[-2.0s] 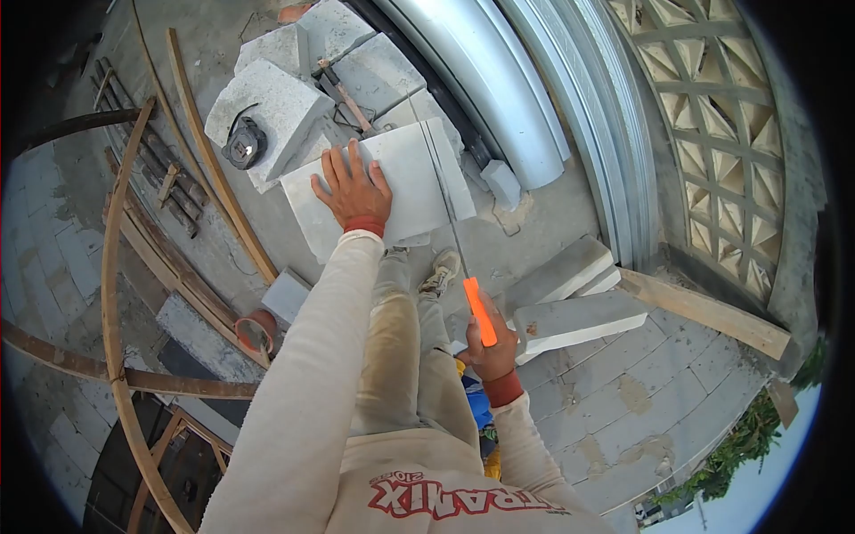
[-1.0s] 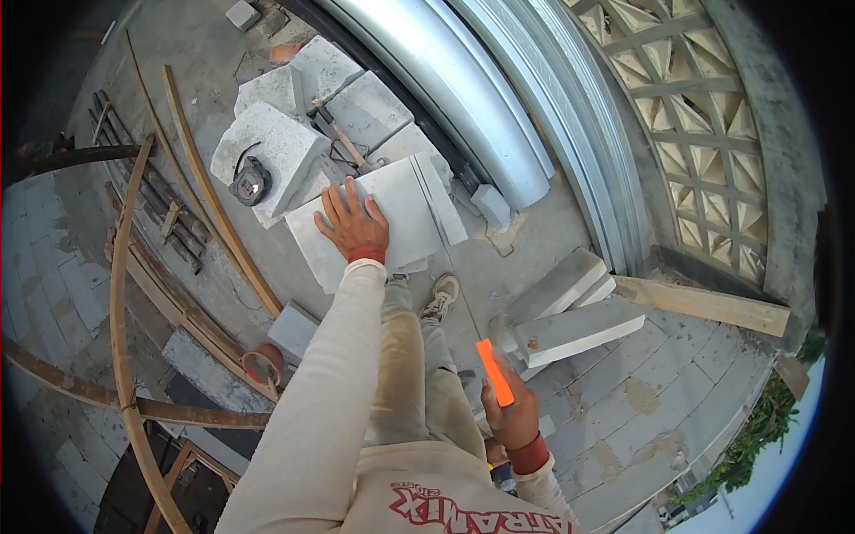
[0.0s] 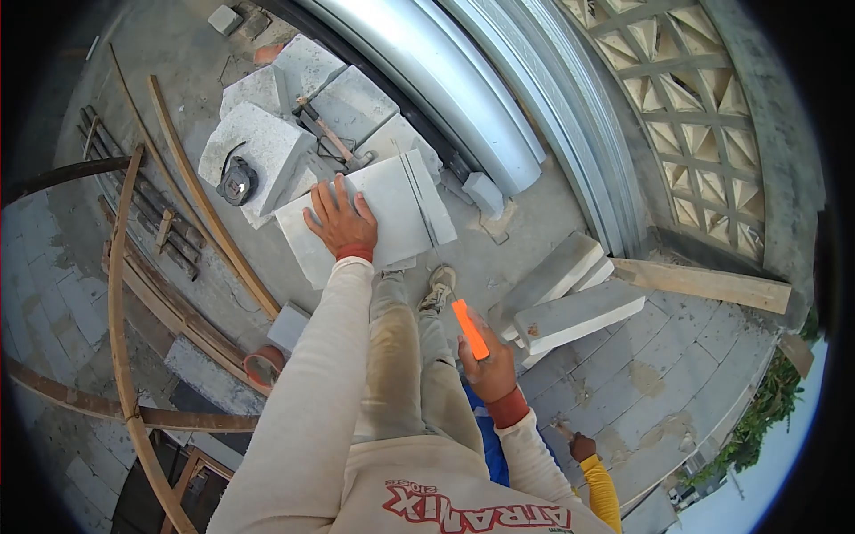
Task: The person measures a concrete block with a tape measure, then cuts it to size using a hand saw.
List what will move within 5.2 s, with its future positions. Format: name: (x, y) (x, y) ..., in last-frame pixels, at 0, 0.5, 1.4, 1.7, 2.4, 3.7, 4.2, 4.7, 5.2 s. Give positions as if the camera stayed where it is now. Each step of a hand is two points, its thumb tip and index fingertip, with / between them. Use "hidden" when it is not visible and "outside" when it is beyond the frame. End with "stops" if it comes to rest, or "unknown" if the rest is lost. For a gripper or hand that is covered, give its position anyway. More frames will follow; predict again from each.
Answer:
hand saw with orange handle: (440, 260) (438, 243) (421, 241) (429, 265) (423, 215) (387, 91) stops
white concrete block, shorter: (361, 218) (361, 218) (361, 218) (361, 218) (361, 218) (361, 213) (382, 298) (376, 394) (398, 423)
left hand: (360, 189)/(341, 169) (360, 199)/(341, 180) (363, 192)/(342, 175) (365, 193)/(343, 174) (362, 193)/(342, 174) (307, 256)/(303, 254) (357, 353)/(367, 339) (398, 430)/(406, 410) (453, 430)/(449, 418)
right hand: (463, 337)/(473, 308) (460, 327)/(469, 301) (465, 324)/(472, 293) (476, 354)/(486, 324) (468, 277)/(471, 252) (403, 186)/(406, 180) (397, 289)/(394, 258) (363, 426)/(353, 398) (404, 440)/(379, 429)

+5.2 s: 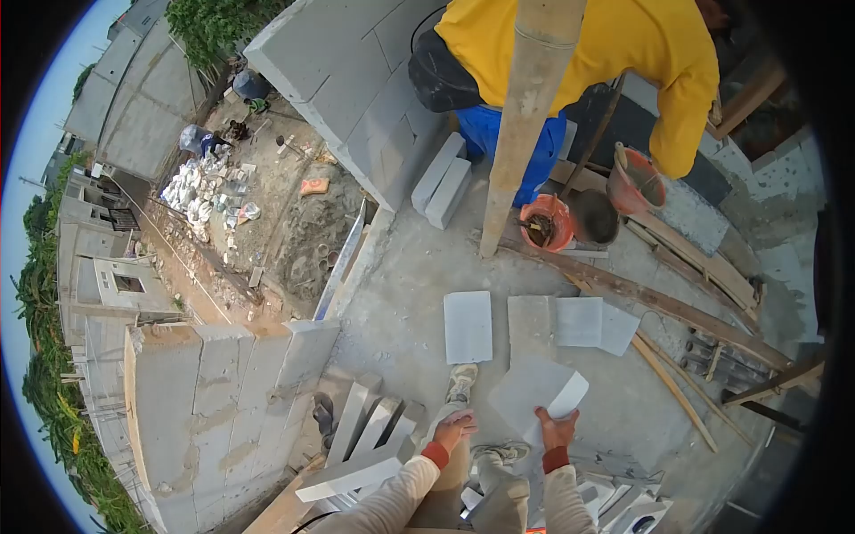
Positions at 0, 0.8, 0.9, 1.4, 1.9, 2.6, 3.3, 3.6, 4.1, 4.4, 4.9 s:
white concrete block, shorter: (538, 398) (440, 248) (438, 249) (449, 252) stops
black tape measure with green blade: (643, 525) (643, 525) (643, 525) (643, 525) (643, 525) (643, 525) (643, 525) (643, 525) (643, 525) (645, 524) (677, 530)
left hand: (467, 414)/(471, 410) (472, 416)/(486, 416) (474, 415)/(487, 415) (479, 436)/(485, 435) (490, 454)/(492, 453) (502, 437)/(502, 433) (449, 346)/(453, 340) (442, 400)/(441, 395) (677, 407)/(676, 398) (656, 465)/(655, 445) (732, 497)/(736, 480)
right hand: (538, 410)/(567, 405) (432, 252)/(466, 243) (430, 251)/(466, 240) (474, 325)/(476, 331) (524, 425)/(525, 420) (519, 445)/(518, 441) (575, 498)/(580, 489) (545, 520)/(550, 517) (631, 532)/outside (644, 516)/(648, 528) (685, 531)/(685, 525)

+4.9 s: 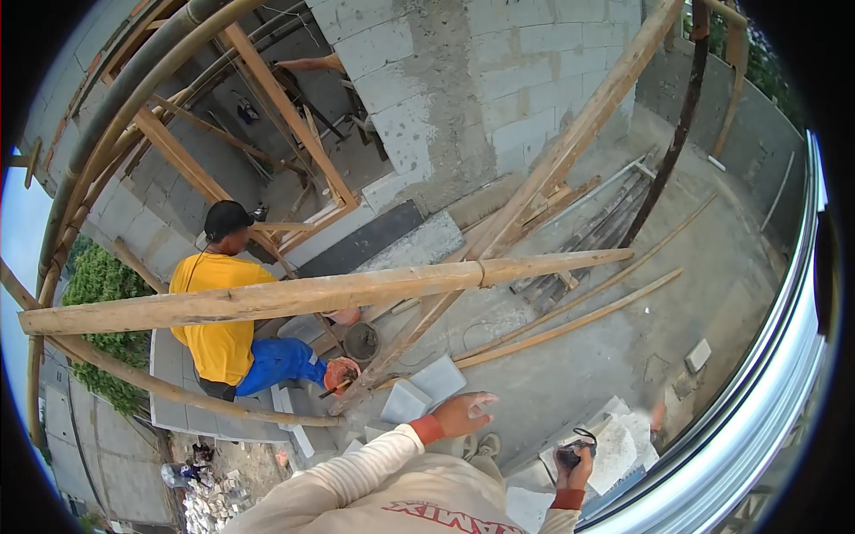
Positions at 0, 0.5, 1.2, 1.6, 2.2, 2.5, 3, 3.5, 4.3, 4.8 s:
black tape measure with green blade: (569, 457) (514, 319) (435, 244) (378, 210) (339, 172) (360, 163) (386, 120) (398, 111) (482, 133) (501, 145)
left hand: (491, 421)/(496, 399) (515, 333)/(512, 291) (404, 228)/(395, 215) (373, 221)/(357, 236) (287, 212)/(277, 216) (280, 234)/(265, 228) (251, 241)/(247, 238) (258, 253)/(255, 251) (349, 185)/(341, 184) (374, 181)/(373, 184)
right hand: (582, 448)/(586, 439) (532, 300)/(519, 301) (443, 237)/(454, 222) (369, 222)/(346, 177) (353, 190)/(322, 196) (377, 192)/(385, 206) (425, 153)/(428, 163) (439, 135)/(440, 141) (485, 143)/(487, 146) (508, 152)/(509, 154)

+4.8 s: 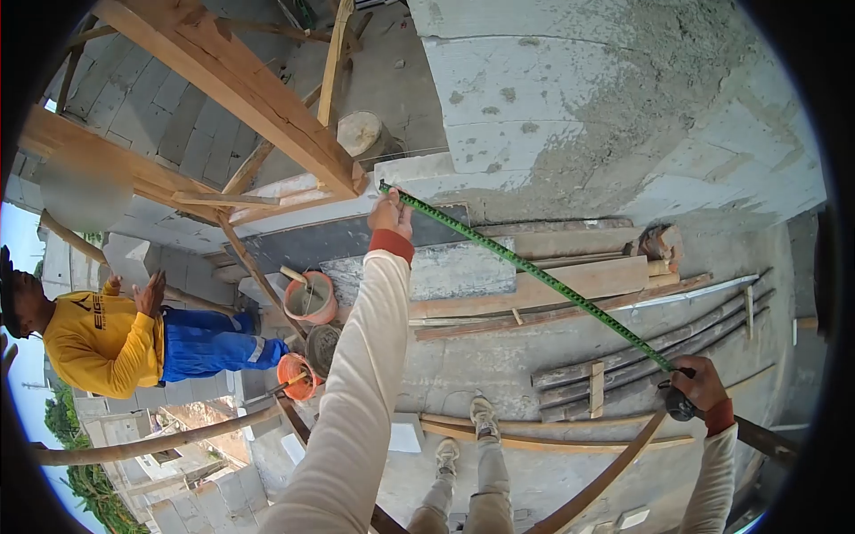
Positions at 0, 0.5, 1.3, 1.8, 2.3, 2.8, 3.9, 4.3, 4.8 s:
black tape measure with green blade: (680, 399) (642, 370) (567, 426) (549, 438) (548, 453) (548, 468) (616, 476) (613, 506) (304, 494)
left hand: (391, 189)/(389, 188) (367, 185)/(368, 183) (360, 173)/(362, 164) (363, 180)/(364, 175) (363, 179)/(364, 175) (364, 178)/(362, 174) (300, 214)/(299, 210) (156, 256)/(161, 245) (87, 298)/(103, 265)
right hand: (676, 376)/(675, 372) (663, 344)/(655, 350) (587, 394)/(580, 396) (566, 407)/(558, 404) (565, 424)/(556, 421) (564, 436)/(555, 435) (622, 446)/(620, 453) (595, 454)/(586, 454) outside

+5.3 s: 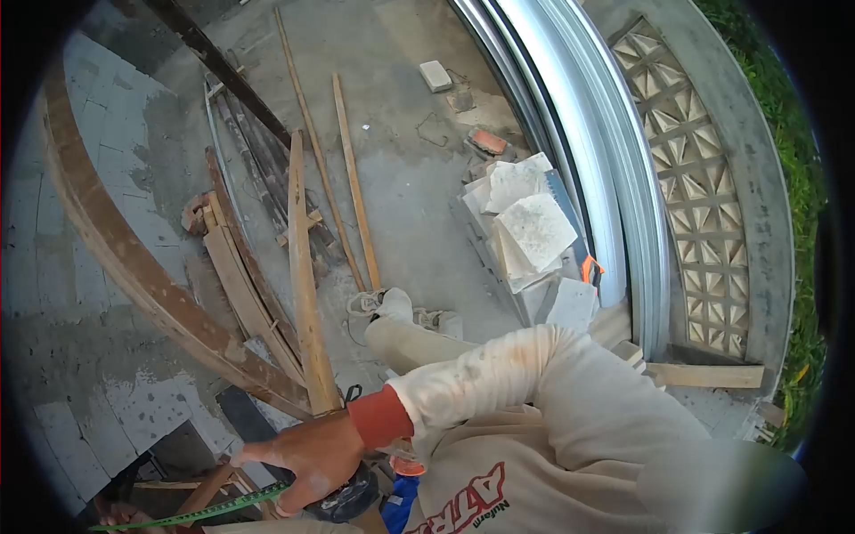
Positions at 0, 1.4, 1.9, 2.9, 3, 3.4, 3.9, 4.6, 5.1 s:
black tape measure with green blade: (341, 494) (625, 477) (617, 491) (576, 469) (574, 472) (579, 468) (570, 484) (549, 471) (547, 491)
left hand: (107, 506)/(105, 508) outside outside (557, 477)/(562, 459) (562, 475)/(559, 460) (571, 474)/(570, 463) (562, 488)/(564, 479) (543, 477)/(540, 469) (542, 496)/(539, 488)
right hand: (286, 507)/(237, 459) (601, 435)/(569, 428) (601, 488)/(570, 477) (569, 477)/(549, 473) (570, 481)/(552, 480) (556, 462)/(549, 459) (560, 422)/(556, 419) (497, 432)/(495, 427) (503, 515)/(493, 512)

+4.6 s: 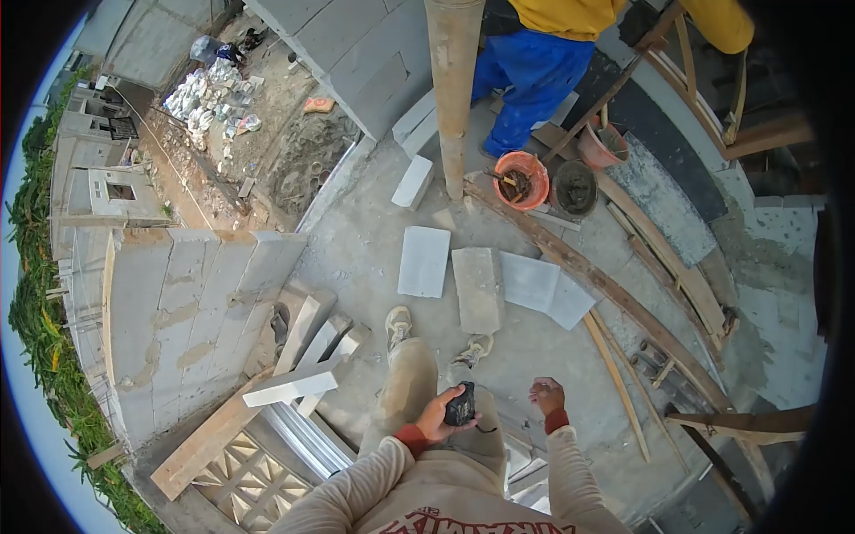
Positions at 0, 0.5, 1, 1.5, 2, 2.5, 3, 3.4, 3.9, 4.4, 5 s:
black tape measure with green blade: (460, 405) (390, 323) (344, 254) (339, 264) (341, 303) (359, 383) (451, 478) (495, 486) (522, 472) (491, 491) (529, 458)
white concrete block, longer: (425, 133) (425, 133) (431, 124) (417, 121) (370, 163) (446, 422) (486, 526) (481, 507) (490, 480) stops
left hand: (459, 389)/(468, 392) (390, 309)/(402, 314) (337, 249)/(348, 254) (339, 257)/(350, 260) (347, 298)/(356, 302) (383, 370)/(386, 374) (463, 483)/(463, 473) (499, 494)/(498, 484) (517, 484)/(521, 467) (484, 502)/(495, 485) (514, 459)/(518, 441)
right hand: (534, 383)/(532, 380) (385, 183)/(400, 175) (401, 134)/(433, 139) (409, 120)/(433, 128) (375, 176)/(385, 181) (430, 471)/(423, 451) outside/(462, 524) (471, 507)/(473, 495) (496, 462)/(496, 457) (488, 495)/(488, 489) (453, 498)/(447, 494)

